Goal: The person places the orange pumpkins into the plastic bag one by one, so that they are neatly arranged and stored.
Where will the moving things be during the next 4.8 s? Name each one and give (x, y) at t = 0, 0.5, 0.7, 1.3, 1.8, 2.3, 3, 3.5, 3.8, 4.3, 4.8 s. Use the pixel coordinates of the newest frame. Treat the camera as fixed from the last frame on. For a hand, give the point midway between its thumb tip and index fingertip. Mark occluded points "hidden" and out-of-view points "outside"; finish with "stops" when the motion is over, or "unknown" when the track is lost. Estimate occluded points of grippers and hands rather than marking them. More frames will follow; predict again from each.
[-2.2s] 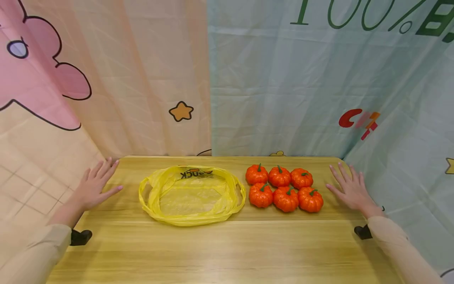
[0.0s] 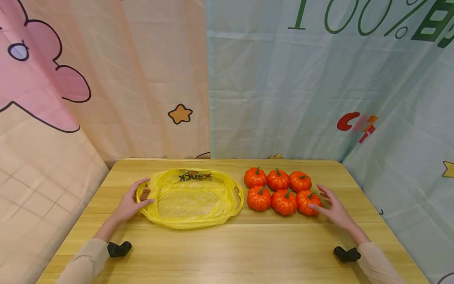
small orange pumpkin: (309, 203) (309, 202) (309, 202) (309, 202) (310, 201) (312, 195) (300, 185) (271, 183) (258, 184) (235, 188) (214, 187)
right hand: (315, 196) (311, 200) (310, 201) (310, 200) (312, 198) (313, 194) (299, 183) (270, 182) (257, 184) (233, 188) (214, 185)

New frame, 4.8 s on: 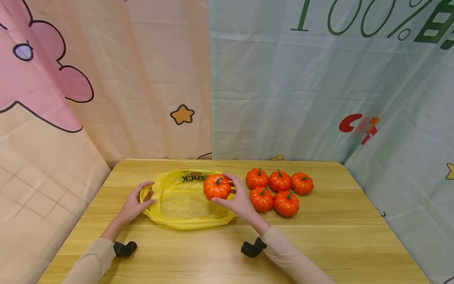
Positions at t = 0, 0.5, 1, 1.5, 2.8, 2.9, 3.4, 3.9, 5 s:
small orange pumpkin: (217, 188) (201, 183) (190, 180) (178, 186) (173, 187) stops
right hand: (217, 186) (198, 181) (185, 179) (174, 184) (170, 186) (170, 186) (172, 187) (181, 184) (215, 184)

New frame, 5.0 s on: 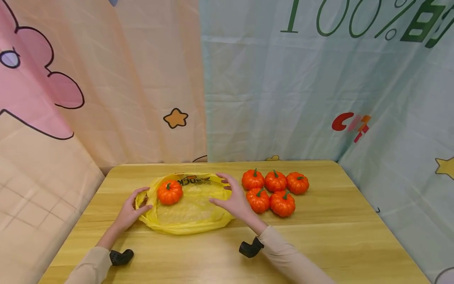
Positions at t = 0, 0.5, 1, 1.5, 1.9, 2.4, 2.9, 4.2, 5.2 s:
right hand: (210, 187) (240, 185) (269, 190) (294, 188) (307, 184) (308, 181) (300, 179) (297, 181) (301, 181)

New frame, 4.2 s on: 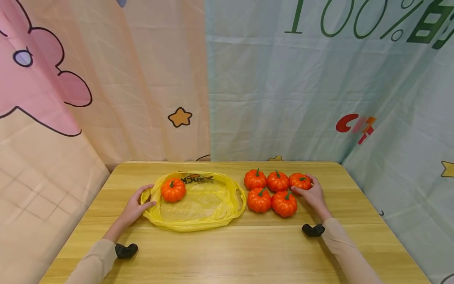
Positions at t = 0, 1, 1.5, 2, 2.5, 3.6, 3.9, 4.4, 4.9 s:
small orange pumpkin: (300, 183) (304, 184) (306, 184) (298, 183) (282, 183) (231, 187) (221, 188) (209, 185) (200, 186)
right hand: (300, 181) (304, 182) (305, 182) (296, 182) (281, 180) (228, 186) (217, 187) (204, 185) (196, 186)

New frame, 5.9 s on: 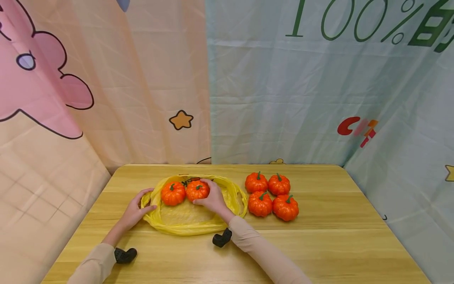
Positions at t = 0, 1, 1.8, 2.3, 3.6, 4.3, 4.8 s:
right hand: (194, 191) (197, 194) (214, 191) (232, 189) (280, 192) (290, 197) (286, 203)

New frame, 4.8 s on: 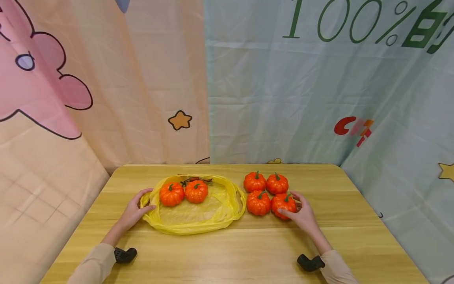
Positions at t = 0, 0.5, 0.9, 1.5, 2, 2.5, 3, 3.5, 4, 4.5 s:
small orange pumpkin: (284, 207) (284, 206) (284, 206) (284, 206) (285, 205) (285, 196) (270, 186) (246, 186) (227, 187) (220, 188)
right hand: (285, 201) (284, 203) (285, 203) (285, 203) (287, 201) (285, 194) (269, 184) (244, 184) (225, 187) (217, 186)

